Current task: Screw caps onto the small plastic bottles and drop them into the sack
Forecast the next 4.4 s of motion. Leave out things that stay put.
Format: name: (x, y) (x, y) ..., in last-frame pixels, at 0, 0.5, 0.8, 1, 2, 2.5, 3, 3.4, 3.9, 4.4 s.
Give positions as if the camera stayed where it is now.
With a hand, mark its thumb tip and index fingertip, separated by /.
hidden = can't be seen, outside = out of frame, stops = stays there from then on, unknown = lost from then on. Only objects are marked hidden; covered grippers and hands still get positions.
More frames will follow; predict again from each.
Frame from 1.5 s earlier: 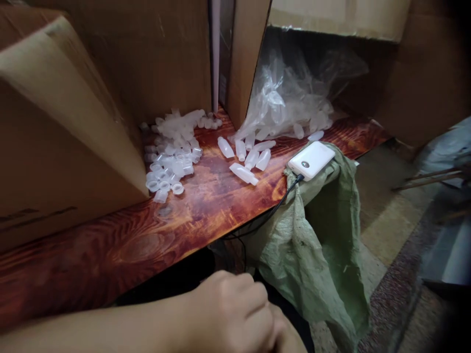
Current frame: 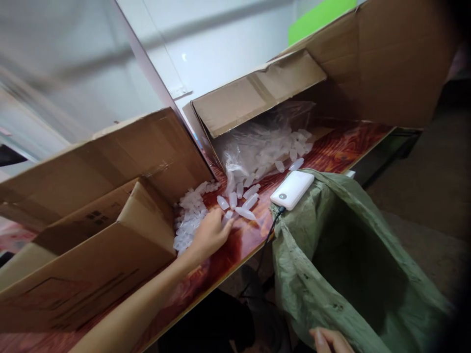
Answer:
bunch of small plastic bottles: (227, 217) (224, 209) (222, 204) (223, 212) (238, 226) (234, 224) (214, 221) (204, 220) (206, 225) (214, 230)
few translucent plastic caps: hidden hidden hidden hidden hidden hidden (198, 181) (217, 224) (228, 232) hidden

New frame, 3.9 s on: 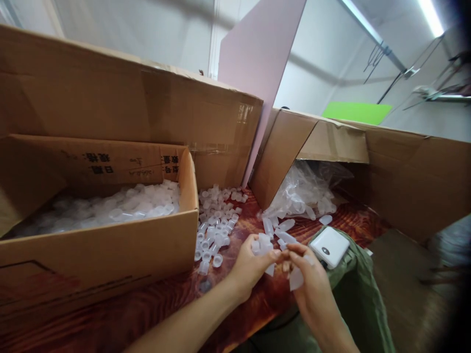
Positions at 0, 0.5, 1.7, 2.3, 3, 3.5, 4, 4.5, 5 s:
bunch of small plastic bottles: (263, 250) (275, 262) hidden hidden outside outside outside outside outside
handful of translucent plastic caps: hidden hidden hidden hidden (228, 237) (234, 249) (275, 275) (329, 309) outside
left hand: (285, 252)/(268, 245) (295, 272)/(282, 253) unknown
right hand: (289, 251)/(285, 248) (292, 247)/(283, 248) (229, 241)/(224, 235) (220, 250)/(211, 248) (224, 244)/(222, 241) (224, 251)/(223, 253) (215, 276)/(210, 270) (332, 300)/(326, 307) outside

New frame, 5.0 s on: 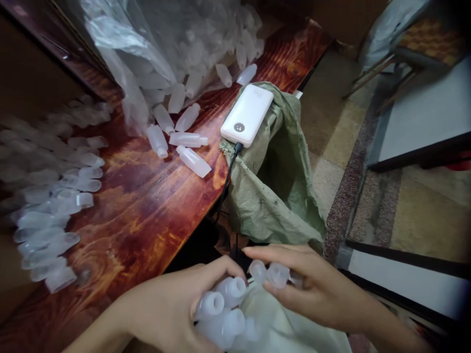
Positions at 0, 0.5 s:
bunch of small plastic bottles: (224, 314) (243, 335)
handful of translucent plastic caps: (274, 275) (286, 316)
left hand: outside/(241, 294) outside/(260, 284)
right hand: (269, 286)/(242, 255) (296, 320)/(256, 288)

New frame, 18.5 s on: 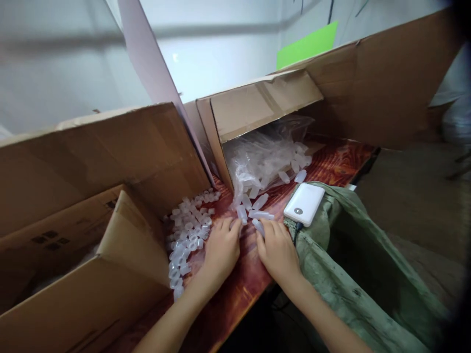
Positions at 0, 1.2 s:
left hand: (232, 234)/(242, 221) (236, 216)/(232, 219)
right hand: (261, 233)/(258, 221) (231, 224)/(230, 211)

